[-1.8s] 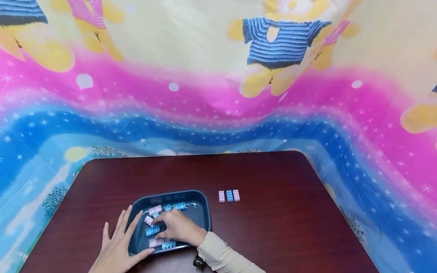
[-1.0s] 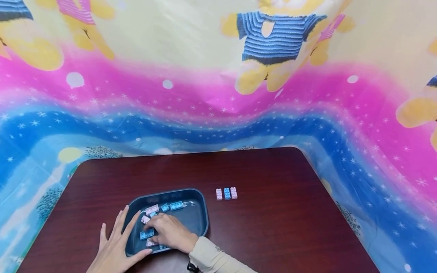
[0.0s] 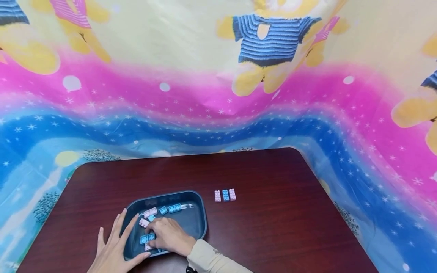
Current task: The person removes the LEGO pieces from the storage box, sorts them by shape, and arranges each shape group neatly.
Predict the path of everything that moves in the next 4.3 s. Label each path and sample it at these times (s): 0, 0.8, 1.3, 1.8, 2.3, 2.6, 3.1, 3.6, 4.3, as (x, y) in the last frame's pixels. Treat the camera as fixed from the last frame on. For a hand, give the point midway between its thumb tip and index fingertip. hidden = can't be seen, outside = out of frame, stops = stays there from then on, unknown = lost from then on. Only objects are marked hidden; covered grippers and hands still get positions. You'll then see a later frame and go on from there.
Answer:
blue rectangular LEGO brick: (147, 238) (151, 231) (157, 225) (163, 221) (168, 215) (172, 216) (175, 214) (182, 211) (199, 200)
right hand: (147, 239) (150, 233) (155, 227) (161, 219) (165, 218) (169, 218) (171, 216) (180, 211) (197, 201)

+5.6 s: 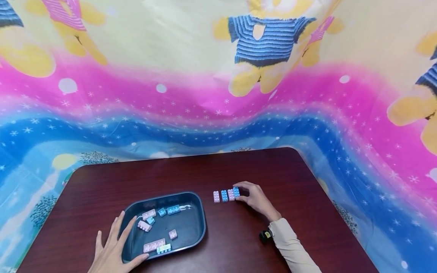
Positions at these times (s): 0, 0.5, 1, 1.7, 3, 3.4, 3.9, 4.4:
right hand: (237, 193) (238, 193) (238, 193) (239, 191) (186, 201) (176, 204) (170, 207) (171, 211)

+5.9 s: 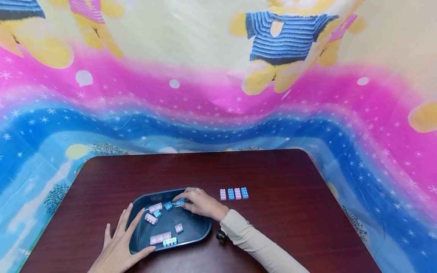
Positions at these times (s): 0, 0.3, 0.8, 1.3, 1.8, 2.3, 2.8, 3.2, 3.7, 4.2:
blue rectangular LEGO brick: (181, 202) (184, 203) (188, 201) (193, 199) (203, 198) (222, 191) (242, 188) (251, 190) stops
right hand: (179, 203) (181, 204) (183, 205) (189, 201) (200, 200) (220, 193) (241, 189) (250, 191) stops

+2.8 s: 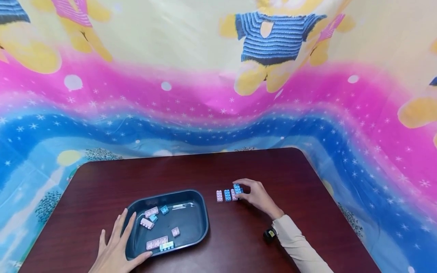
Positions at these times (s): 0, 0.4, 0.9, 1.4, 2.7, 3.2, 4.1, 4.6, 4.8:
blue rectangular LEGO brick: (238, 189) (247, 190) stops
right hand: (236, 190) (246, 191) (247, 193) (248, 191) (214, 197) (188, 207) (148, 216) (140, 223) (140, 223)

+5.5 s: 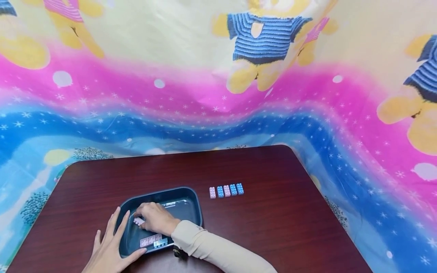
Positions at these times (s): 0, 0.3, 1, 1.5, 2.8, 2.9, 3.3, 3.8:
pink rectangular LEGO brick: (139, 221) (139, 222) (139, 222) (147, 215) (180, 197) (185, 194) (199, 189) (217, 187)
right hand: (137, 222) (137, 224) (136, 225) (144, 219) (178, 197) (183, 195) (197, 189) (217, 187)

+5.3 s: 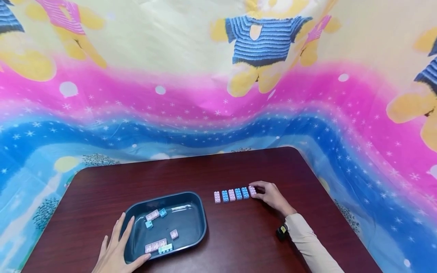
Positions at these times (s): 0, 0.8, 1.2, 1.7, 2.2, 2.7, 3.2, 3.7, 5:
right hand: (253, 191) (253, 189) (248, 186) (224, 192) (199, 195) (173, 203) (159, 210) (154, 216) (151, 218)

